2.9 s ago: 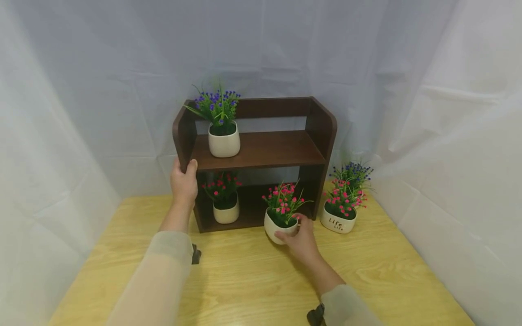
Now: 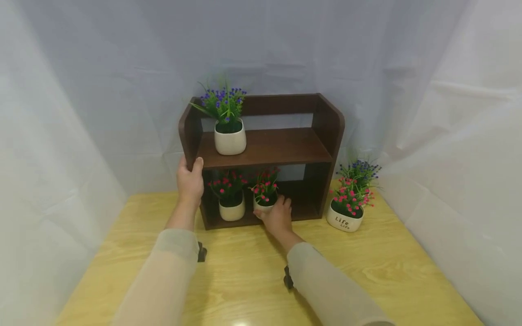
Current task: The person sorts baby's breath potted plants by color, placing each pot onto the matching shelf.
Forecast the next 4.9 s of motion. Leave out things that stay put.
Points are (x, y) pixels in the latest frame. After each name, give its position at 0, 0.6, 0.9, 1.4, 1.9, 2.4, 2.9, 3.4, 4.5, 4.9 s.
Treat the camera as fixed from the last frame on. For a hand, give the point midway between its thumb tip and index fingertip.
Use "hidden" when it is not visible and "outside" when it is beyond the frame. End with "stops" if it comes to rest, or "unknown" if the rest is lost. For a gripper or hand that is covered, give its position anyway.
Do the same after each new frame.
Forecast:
right hand: (260, 202) (260, 202) (260, 201) (265, 200) (281, 209) (308, 218) (331, 225) (347, 221) (346, 211) (344, 211)

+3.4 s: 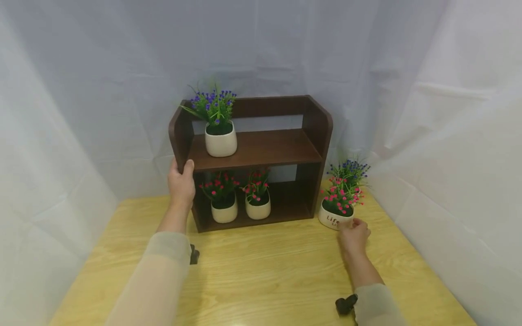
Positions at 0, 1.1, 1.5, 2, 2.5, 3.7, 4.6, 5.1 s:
pink flower plant in white "Life" pot: (338, 206) (338, 207) (338, 206) (339, 206) (340, 207) (314, 213) (299, 208) (295, 205)
right hand: (338, 220) (338, 210) (336, 210) (335, 211) (337, 210) (313, 218) (297, 213) (292, 210)

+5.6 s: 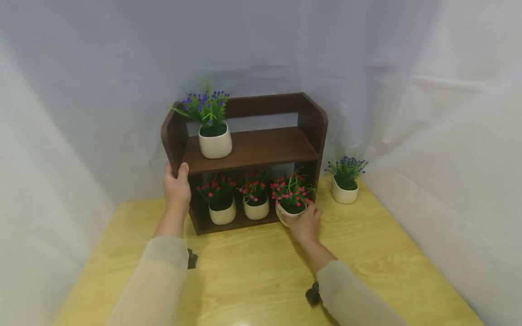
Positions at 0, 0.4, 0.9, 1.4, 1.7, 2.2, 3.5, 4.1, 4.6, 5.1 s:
pink flower plant in white "Life" pot: (291, 203) (289, 202) (286, 199) (285, 196) stops
right hand: (287, 207) (290, 208) (285, 205) (283, 201) (282, 199) (282, 198) (294, 207) (326, 205) (342, 197) (340, 185)

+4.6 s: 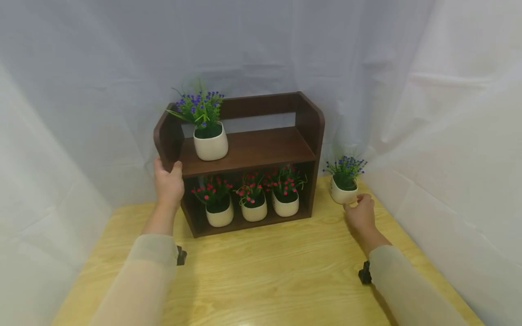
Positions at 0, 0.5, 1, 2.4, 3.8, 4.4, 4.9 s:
purple flower plant in white pot: (344, 181) (345, 181) (344, 181) (348, 185) (354, 199) (329, 194) (314, 172)
right hand: (341, 198) (339, 185) (339, 187) (342, 189) (347, 205) (326, 201) (311, 177)

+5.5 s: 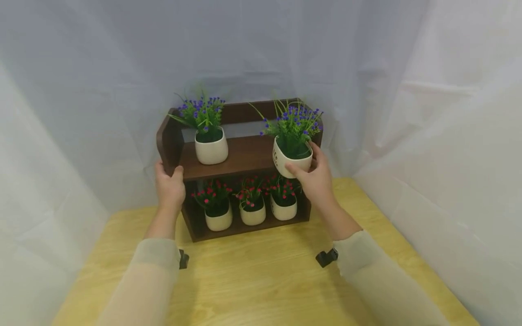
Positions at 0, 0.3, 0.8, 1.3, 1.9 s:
purple flower plant in white pot: (294, 144) (288, 138) (282, 134) (279, 132) hidden
right hand: (290, 152) (286, 145) (281, 141) (277, 140) unknown

